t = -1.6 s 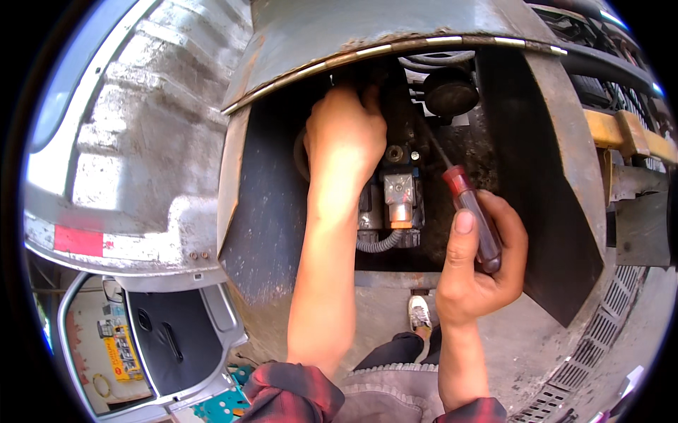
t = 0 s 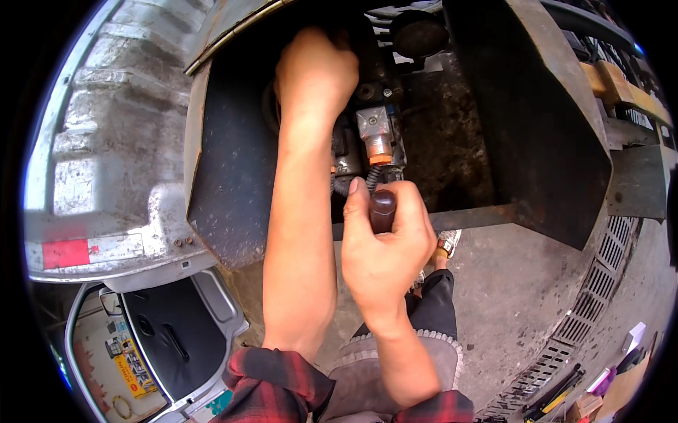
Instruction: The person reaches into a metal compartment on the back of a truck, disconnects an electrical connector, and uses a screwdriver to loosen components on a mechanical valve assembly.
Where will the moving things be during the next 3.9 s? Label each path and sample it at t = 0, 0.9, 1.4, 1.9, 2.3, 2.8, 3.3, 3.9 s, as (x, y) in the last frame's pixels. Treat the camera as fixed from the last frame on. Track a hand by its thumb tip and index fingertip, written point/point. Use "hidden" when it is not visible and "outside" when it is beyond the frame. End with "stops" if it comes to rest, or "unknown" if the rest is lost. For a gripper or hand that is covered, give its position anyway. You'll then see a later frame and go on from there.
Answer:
screwdriver with dark red handle: (382, 208) (372, 210) (375, 216) (376, 219) (387, 219) (406, 196) (397, 203) (395, 194)
left hand: (343, 34)/(329, 39) (332, 34)/(324, 34) (328, 47)/(330, 49) (333, 44)/(331, 54) (337, 47)/(339, 43) (336, 40)/(332, 56) (356, 54)/(335, 51) (363, 62)/(352, 53)
right hand: (355, 189)/(373, 201) (353, 188)/(370, 206) (355, 190)/(373, 205) (356, 190)/(374, 206) (364, 187)/(380, 202) (370, 172)/(384, 195) (362, 184)/(383, 191) (366, 178)/(385, 184)

